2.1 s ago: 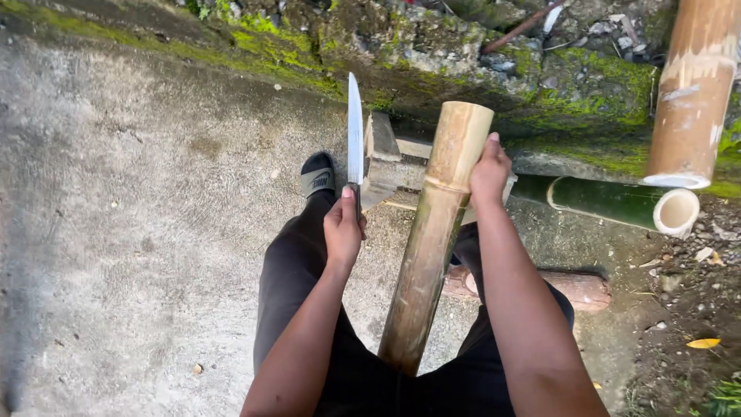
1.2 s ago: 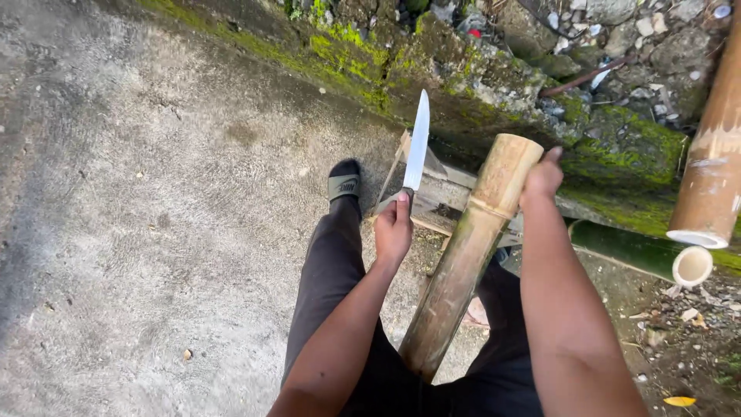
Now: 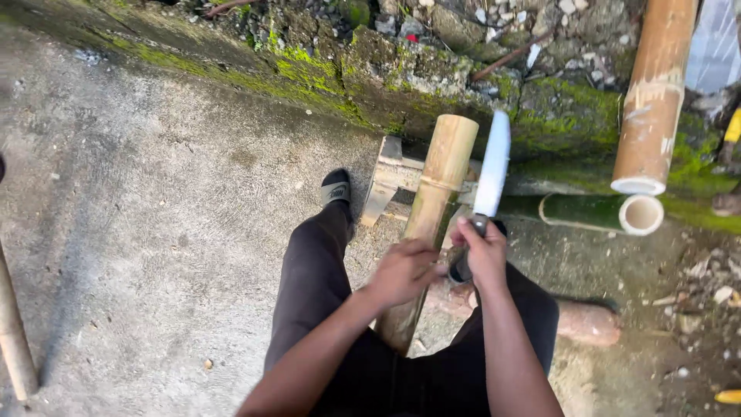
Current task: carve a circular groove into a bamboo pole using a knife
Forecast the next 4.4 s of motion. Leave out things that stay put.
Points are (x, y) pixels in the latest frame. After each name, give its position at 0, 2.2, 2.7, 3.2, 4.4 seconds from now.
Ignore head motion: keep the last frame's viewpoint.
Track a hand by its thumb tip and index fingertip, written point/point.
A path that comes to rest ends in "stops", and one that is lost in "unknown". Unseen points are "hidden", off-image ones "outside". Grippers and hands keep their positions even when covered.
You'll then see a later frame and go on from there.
large knife with dark handle: (487, 195) (512, 132) (510, 128) (507, 113) (506, 231)
scraped tan-green bamboo pole: (425, 232) (419, 229) (424, 224) (445, 238) (440, 259)
right hand: (461, 219)/(456, 221) (473, 153)/(469, 161) (470, 154)/(463, 159) (481, 135)/(472, 133) (493, 236)/(475, 240)

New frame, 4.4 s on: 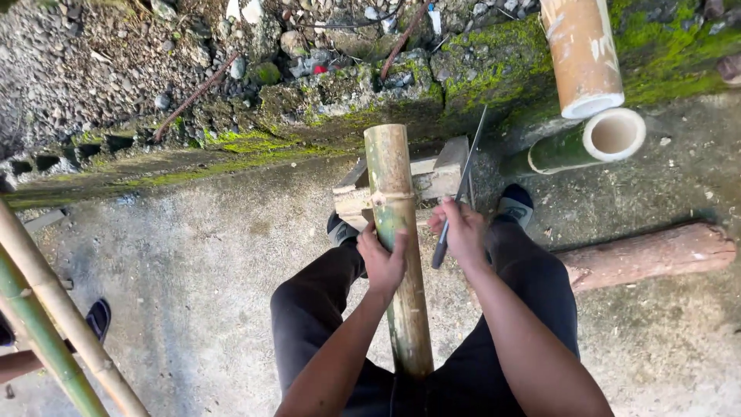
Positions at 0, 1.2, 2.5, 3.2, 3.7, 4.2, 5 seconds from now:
large knife with dark handle: (460, 191) (376, 98) (384, 100) (383, 104) (383, 105) (384, 109) (382, 114)
scraped tan-green bamboo pole: (399, 249) (417, 222) stops
left hand: (408, 238)/(374, 227) (380, 93)/(333, 97) (396, 98)/(354, 88) (397, 98)/(353, 92) (399, 101)/(355, 98) (399, 106)/(357, 101) (397, 112)/(354, 108)
right hand: (447, 203)/(436, 214) (424, 77)/(427, 102) (422, 93)/(420, 118) (419, 97)/(419, 122) (419, 99)/(419, 124) (417, 102)/(416, 127) (414, 106)/(413, 130)

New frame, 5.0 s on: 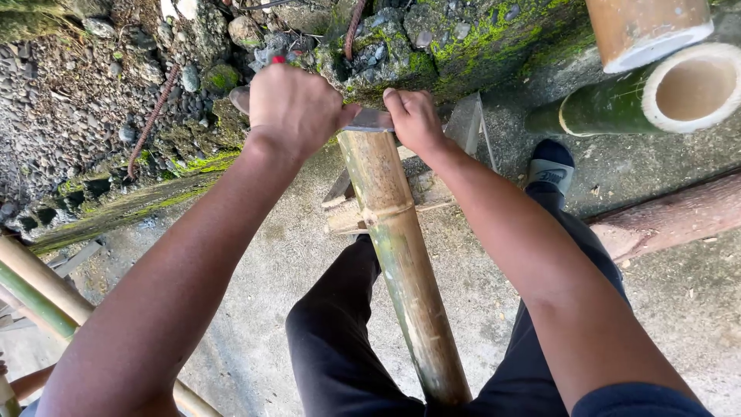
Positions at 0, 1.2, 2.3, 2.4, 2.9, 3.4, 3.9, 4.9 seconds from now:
large knife with dark handle: (344, 117) (346, 133) (348, 134) (346, 132) (347, 141) (344, 158) (346, 166) (350, 188)
left hand: (356, 119)/(297, 131) (355, 134)/(299, 149) (338, 140)/(298, 151) (343, 139)/(298, 153) (356, 142)/(302, 162) (357, 157)/(308, 182) (359, 166)/(312, 189) (364, 186)/(317, 214)
right hand: (387, 88)/(395, 117) (385, 99)/(398, 127) (395, 126)/(395, 121) (394, 125)/(395, 121) (395, 131)/(396, 127) (396, 144)/(396, 140) (399, 152)/(398, 149) (399, 171)/(402, 167)

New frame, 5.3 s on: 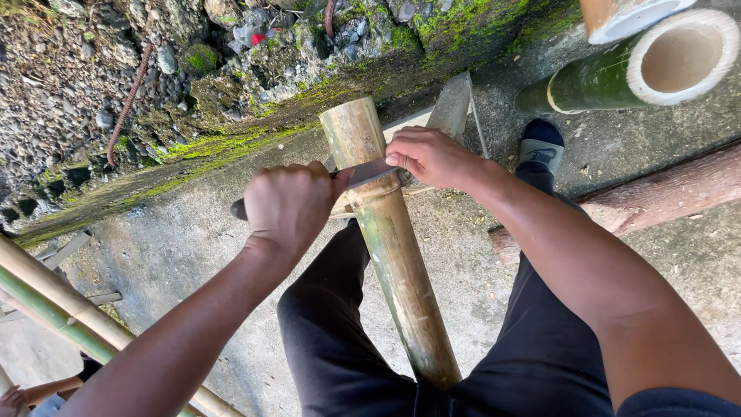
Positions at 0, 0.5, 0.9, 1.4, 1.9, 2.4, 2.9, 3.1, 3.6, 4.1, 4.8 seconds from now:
large knife with dark handle: (336, 181) (300, 102) (300, 100) (304, 101) (303, 104) (300, 120) (301, 102) (302, 101) (305, 104) (306, 113) (309, 128)
left hand: (347, 178)/(300, 207) (316, 102)/(255, 127) (314, 106)/(258, 119) (313, 109)/(253, 126) (316, 113)/(256, 132) (313, 127)/(250, 147) (312, 107)/(252, 124) (315, 108)/(252, 122) (318, 112)/(255, 123) (321, 121)/(258, 138) (324, 136)/(266, 153)
right hand: (387, 162)/(391, 157) (371, 92)/(371, 87) (368, 93)/(370, 88) (368, 98)/(371, 94) (369, 96)/(373, 94) (371, 105)/(374, 107) (370, 98)/(373, 94) (370, 97)/(373, 94) (371, 102)/(373, 100) (372, 108)/(375, 106) (375, 124)/(376, 121)

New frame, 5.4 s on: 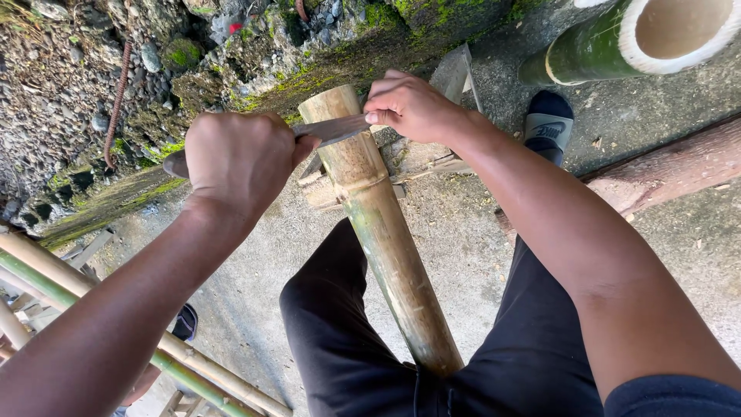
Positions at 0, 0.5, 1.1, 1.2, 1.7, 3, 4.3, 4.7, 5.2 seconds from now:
large knife with dark handle: (294, 137) (296, 140) (297, 159) (297, 159) (300, 167) (306, 179) (307, 185) stops
left hand: (305, 146)/(246, 171) (311, 152)/(253, 179) (320, 163)/(265, 188) (321, 164)/(266, 187) (321, 171)/(267, 198) (327, 187)/(273, 210) (329, 193)/(275, 217) stops
right hand: (372, 124)/(366, 119) (370, 128)/(368, 124) (374, 143)/(375, 139) (374, 144)/(375, 141) (377, 148)/(376, 144) (385, 164)/(384, 158) (386, 171)/(386, 164) (383, 166)/(385, 160) (386, 172)/(386, 167)

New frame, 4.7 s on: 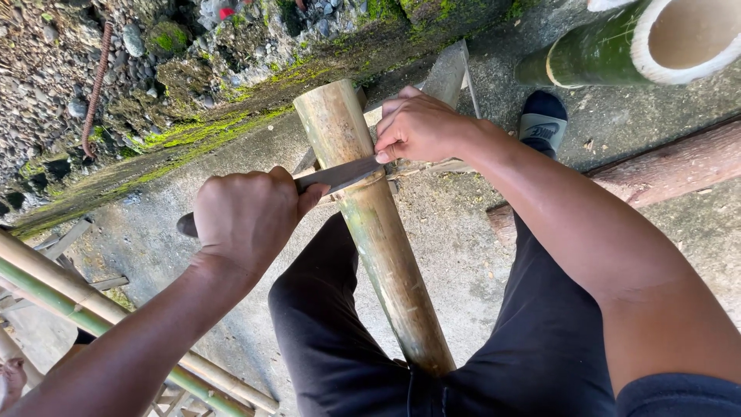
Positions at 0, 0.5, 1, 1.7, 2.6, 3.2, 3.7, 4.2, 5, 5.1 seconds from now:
large knife with dark handle: (298, 184) (299, 186) (297, 180) (299, 185) (364, 222) (443, 163) (450, 139) (408, 155) (251, 115) (253, 105)
left hand: (323, 191)/(265, 220) (322, 195)/(264, 222) (315, 188)/(257, 218) (316, 199)/(256, 224) (387, 270)/(387, 264) (411, 222)/(414, 203) (432, 248)/(413, 244) (411, 257)/(383, 212) (209, 132)/(162, 151) (213, 120)/(171, 135)
right hand: (379, 165)/(381, 159) (382, 171)/(382, 165) (383, 166)/(386, 164) (383, 170)/(388, 167) (359, 265)/(370, 244) (432, 168)/(426, 195) (437, 153)/(428, 174) (394, 176)/(392, 196) (339, 77)/(343, 66) (338, 79)/(341, 70)

